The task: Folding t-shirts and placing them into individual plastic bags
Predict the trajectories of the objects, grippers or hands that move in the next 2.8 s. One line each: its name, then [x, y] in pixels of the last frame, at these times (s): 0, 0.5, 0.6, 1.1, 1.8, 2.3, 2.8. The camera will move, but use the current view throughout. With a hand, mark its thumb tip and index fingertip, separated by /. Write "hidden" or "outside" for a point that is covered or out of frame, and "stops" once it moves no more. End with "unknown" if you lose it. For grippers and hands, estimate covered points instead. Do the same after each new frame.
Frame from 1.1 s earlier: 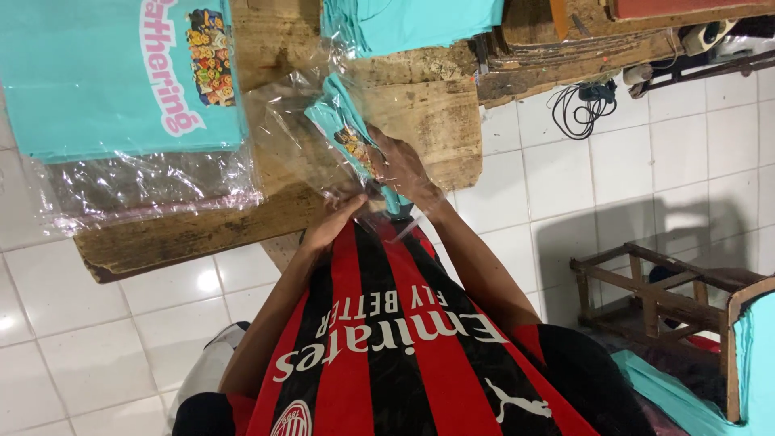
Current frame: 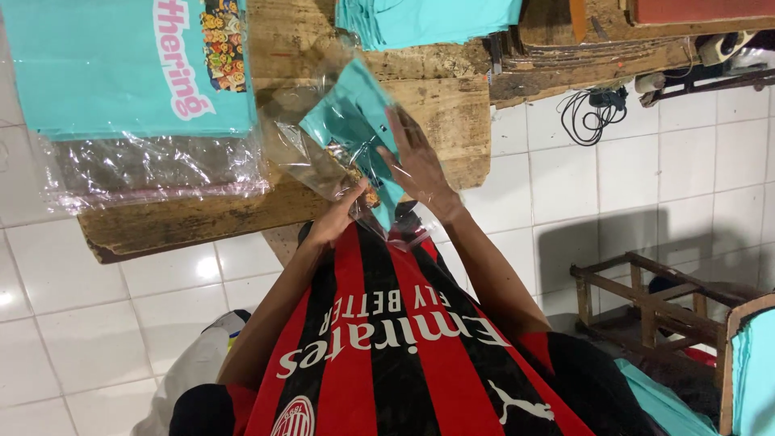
folded turquoise t-shirt: [360, 139] [370, 138] [369, 138] [352, 139] [351, 146] [341, 150] [344, 151]
left hand: [364, 178]/[351, 174] [361, 171]/[338, 169] [353, 165]/[327, 169] [329, 166]/[321, 172] [328, 158]/[315, 171] [314, 161]/[308, 176] [301, 172]/[294, 170]
right hand: [378, 146]/[388, 107] [361, 177]/[365, 143] [350, 185]/[348, 152] [322, 202]/[311, 174] [368, 175]/[379, 142] [346, 186]/[348, 154] [359, 177]/[373, 144]

